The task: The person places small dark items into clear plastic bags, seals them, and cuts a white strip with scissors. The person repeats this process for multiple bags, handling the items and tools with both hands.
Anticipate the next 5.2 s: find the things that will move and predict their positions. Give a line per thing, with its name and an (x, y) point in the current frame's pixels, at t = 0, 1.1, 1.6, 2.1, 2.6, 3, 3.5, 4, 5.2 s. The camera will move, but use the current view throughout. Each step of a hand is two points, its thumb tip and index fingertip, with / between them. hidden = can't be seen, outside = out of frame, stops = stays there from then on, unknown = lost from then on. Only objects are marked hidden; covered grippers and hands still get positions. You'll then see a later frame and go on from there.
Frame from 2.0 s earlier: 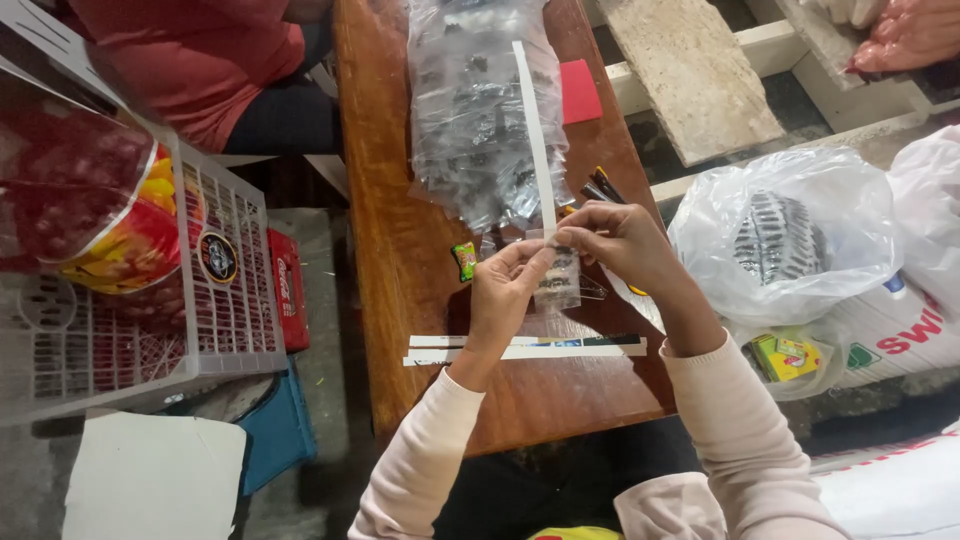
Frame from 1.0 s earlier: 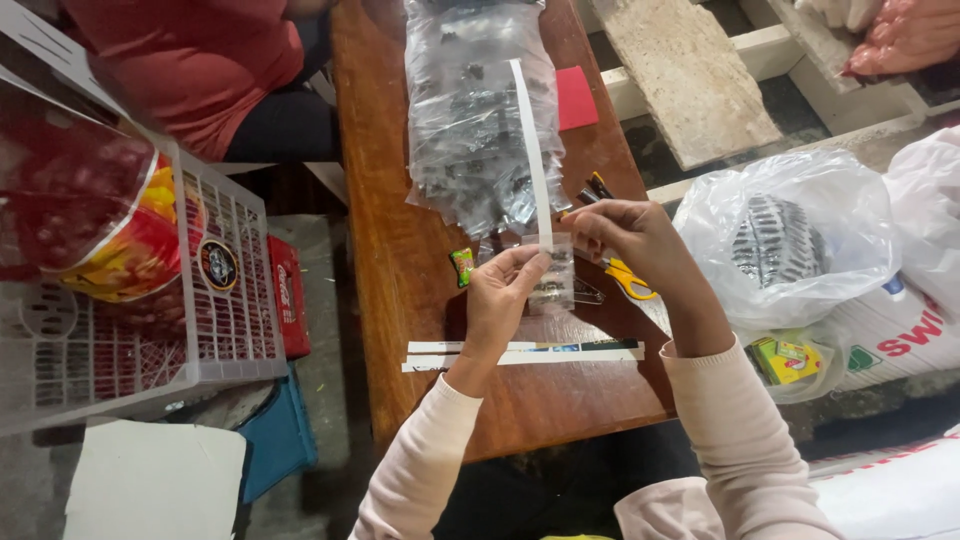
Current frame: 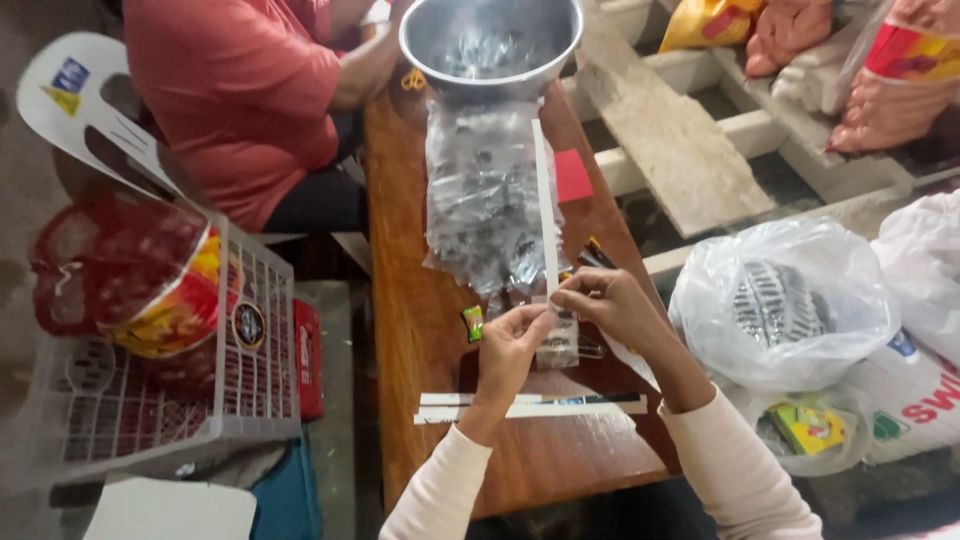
white paper strip with small packets attached: (547, 222) (550, 210) (552, 220) (552, 218) (535, 228) (538, 234) (552, 221) (486, 218) (531, 232)
left hand: (559, 314)/(559, 305) (526, 303)/(545, 305) (559, 320)/(556, 310) (555, 321)/(553, 314) (549, 311)/(547, 303) (550, 314)/(551, 309) (558, 321)/(558, 311) (514, 300)/(515, 296) (546, 313)/(544, 308)
right hand: (557, 297)/(553, 297) (557, 296)/(555, 299) (557, 301)/(556, 302) (557, 300)/(557, 300) (570, 300)/(567, 301) (568, 298)/(564, 297) (553, 307)/(554, 308) (640, 245)/(638, 244) (607, 285)/(581, 254)

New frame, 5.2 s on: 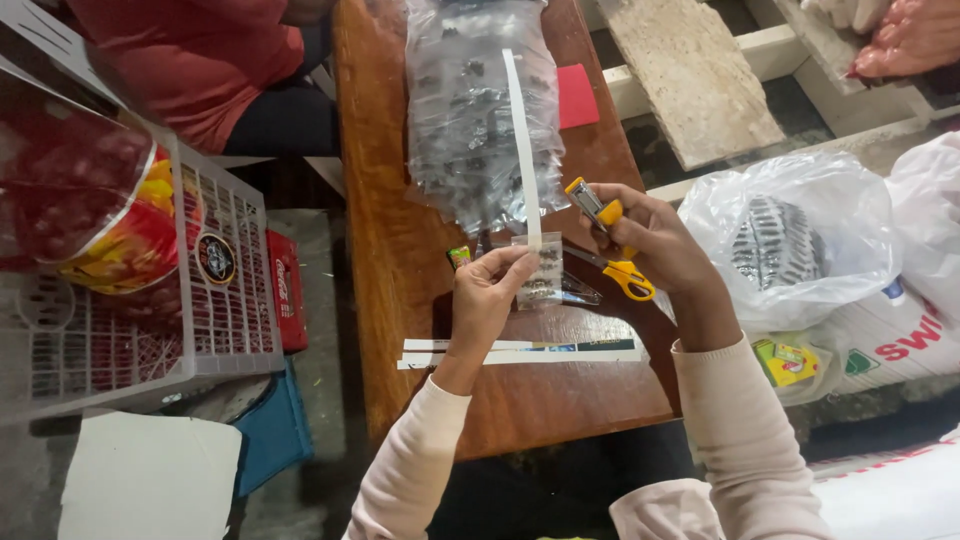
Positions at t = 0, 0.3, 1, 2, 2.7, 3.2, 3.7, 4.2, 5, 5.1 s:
white paper strip with small packets attached: (526, 162) (519, 165) (545, 157) (518, 125) (514, 122) (543, 136) (580, 142) (586, 154) (587, 221) (589, 176)
yellow and black stapler: (594, 207) (597, 213) (579, 250) (609, 218) (595, 230) (585, 241) (584, 256) (584, 254) (557, 253) (561, 257)
left hand: (539, 257)/(537, 251) (535, 256)/(531, 250) (551, 265)/(544, 252) (538, 258)/(528, 245) (534, 254)/(525, 242) (545, 265)/(538, 252) (549, 273)/(548, 259) (551, 274)/(548, 260) (534, 270)/(537, 253) (540, 268)/(538, 254)
right hand: (612, 228)/(583, 189) (618, 229)/(583, 192) (560, 290)/(557, 233) (585, 241)/(588, 204) (571, 257)/(576, 204) (577, 263)/(570, 225) (558, 286)/(558, 253) (559, 276)/(572, 263) (542, 270)/(542, 243) (551, 275)/(549, 241)

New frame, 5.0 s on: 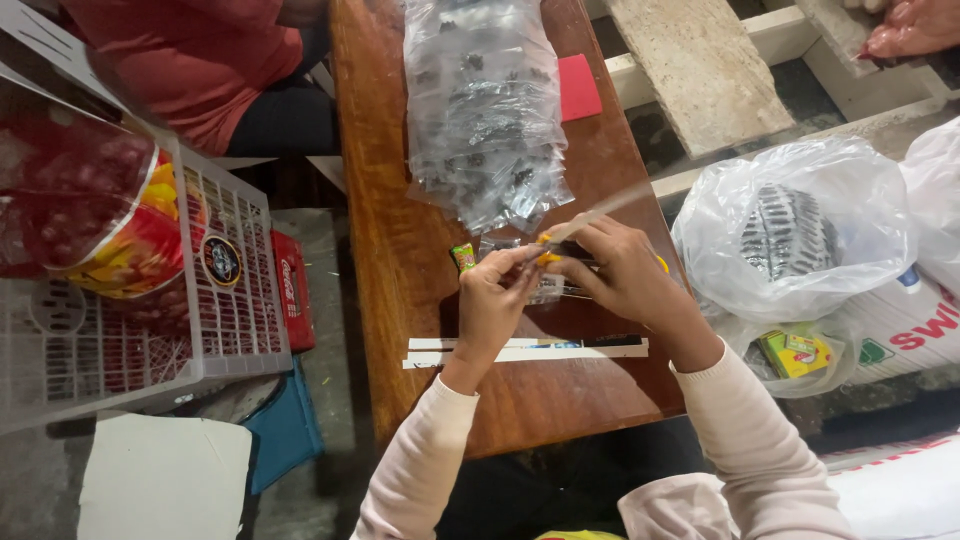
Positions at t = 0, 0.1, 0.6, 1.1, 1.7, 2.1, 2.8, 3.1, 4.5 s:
white paper strip with small packets attached: (593, 214) (594, 168) (423, 147) (354, 159) (359, 148) (440, 163) (473, 162) (502, 140) (510, 178)
yellow and black stapler: (561, 251) (566, 253) (594, 209) stops
small clear packet of dark items: hidden hidden hidden (502, 224) (497, 235) (519, 209) (512, 235) (522, 255) (541, 253)
left hand: (539, 265)/(542, 248) (545, 263)/(543, 248) (464, 231)/(454, 210) (402, 226)/(394, 207) (413, 226)/(403, 207) (481, 236)/(479, 239) (496, 248)/(500, 241) (515, 255)/(517, 250) (529, 259)/(528, 246)
right hand: (547, 266)/(547, 238) (556, 270)/(554, 235) (582, 227)/(599, 182) (505, 255)/(510, 247) (509, 243)/(497, 234) (539, 214)/(533, 202) (533, 236)/(521, 210) (525, 248)/(533, 248) (532, 238)/(538, 235)

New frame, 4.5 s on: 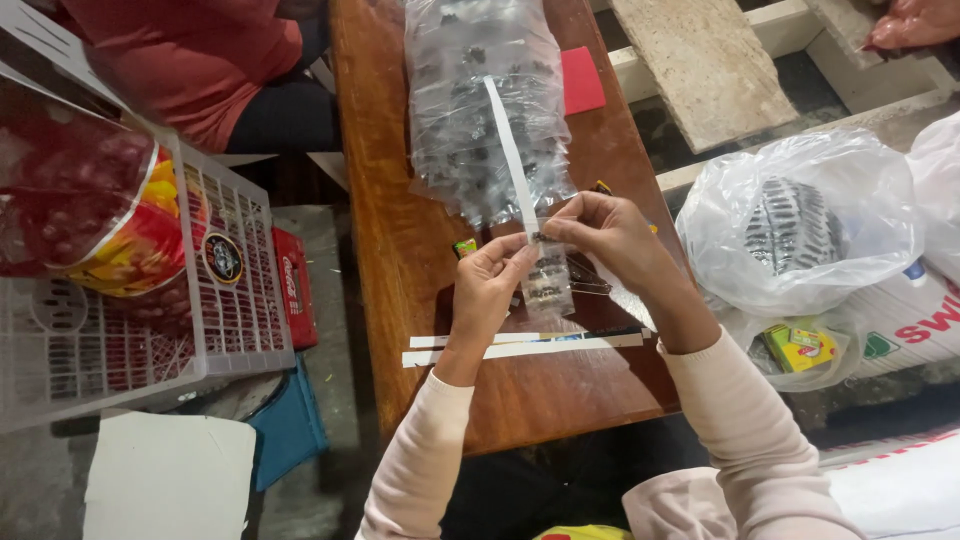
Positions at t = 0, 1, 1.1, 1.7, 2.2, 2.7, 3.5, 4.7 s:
white paper strip with small packets attached: (514, 168) (540, 145) (533, 145) (533, 145) (526, 145) (539, 150) (526, 147) (544, 147)
left hand: (534, 250)/(533, 237) (560, 268)/(546, 231) (558, 266)/(544, 233) (538, 245)/(539, 233) (539, 249)/(537, 241) (520, 229)/(540, 236) (539, 250)/(536, 241) (554, 255)/(551, 246)
right hand: (537, 228)/(543, 225) (547, 220)/(546, 222) (547, 223)/(545, 226) (537, 233)/(538, 229) (536, 234)/(537, 230) (543, 235)/(542, 235) (597, 195)/(594, 188) (602, 225)/(598, 184)

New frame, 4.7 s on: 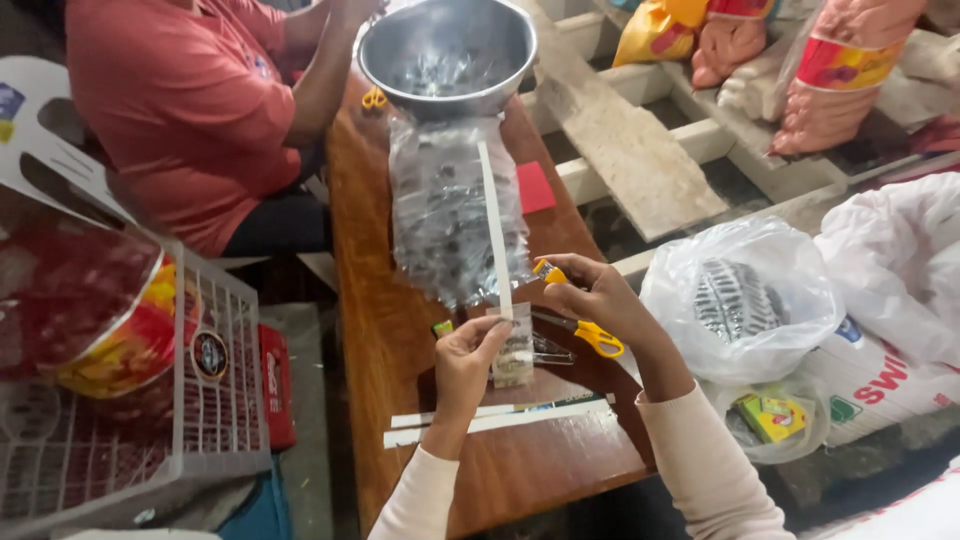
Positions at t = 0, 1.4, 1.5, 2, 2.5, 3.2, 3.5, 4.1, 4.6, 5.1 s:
white paper strip with small packets attached: (497, 240) (488, 252) (489, 250) (486, 249) (487, 249) (499, 246) (496, 232) (526, 232) (549, 242) (540, 240)
yellow and black stapler: (555, 276) (554, 283) (551, 284) (549, 284) (547, 287) (540, 302) (545, 307) (540, 323) (533, 320) (528, 320)
right hand: (549, 298)/(544, 267) (542, 303)/(539, 272) (540, 305)/(538, 274) (539, 305)/(535, 278) (540, 303)/(532, 280) (537, 324)/(526, 286) (538, 332)/(528, 285) (522, 355)/(524, 325) (512, 345)/(519, 319) (506, 339)/(524, 323)

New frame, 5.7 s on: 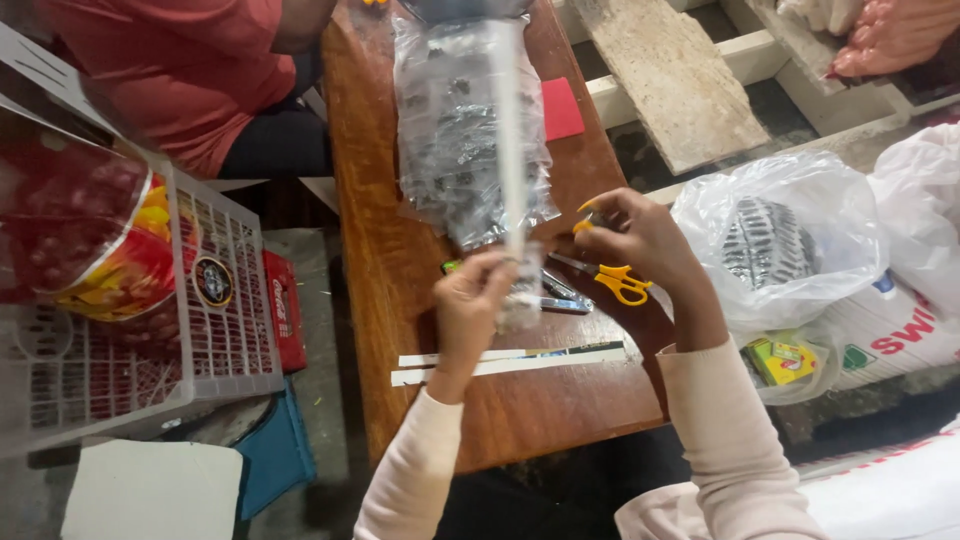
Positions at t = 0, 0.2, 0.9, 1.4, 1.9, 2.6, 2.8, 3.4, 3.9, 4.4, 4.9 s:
white paper strip with small packets attached: (511, 158) (373, 155) (260, 197) (282, 199) (420, 178) (469, 180) (457, 177) (458, 178) (475, 194) (491, 186) (522, 197)
yellow and black stapler: (597, 222) (596, 218) (617, 239) (617, 239) (617, 239) (617, 239) (617, 239) (617, 239) hidden hidden hidden
small clear packet of dark items: (522, 264) (444, 241) (359, 243) (362, 240) (464, 267) (510, 273) (507, 271) (507, 273) (507, 275) (519, 274) hidden
small clear packet of dark items: hidden hidden (505, 230) (487, 237) (521, 249) (526, 245) (515, 256) (509, 274) (539, 239) (546, 241) (537, 274)
left hand: (517, 269)/(518, 258) (438, 244)/(429, 225) (349, 251)/(340, 239) (351, 249)/(342, 237) (450, 255)/(439, 238) (502, 268)/(495, 251) (495, 265)/(487, 250) (481, 268)/(481, 252) (494, 270)/(492, 256) (516, 279)/(506, 259) (535, 295)/(527, 264)
right hand: (583, 241)/(588, 215) (581, 234)/(603, 211) (505, 223)/(503, 209) (484, 237)/(492, 236) (542, 232)/(538, 223) (529, 243)/(530, 229) (520, 259)/(522, 248) (534, 280)/(517, 273) (564, 243)/(551, 233) (561, 228)/(555, 221) (536, 258)/(539, 248)

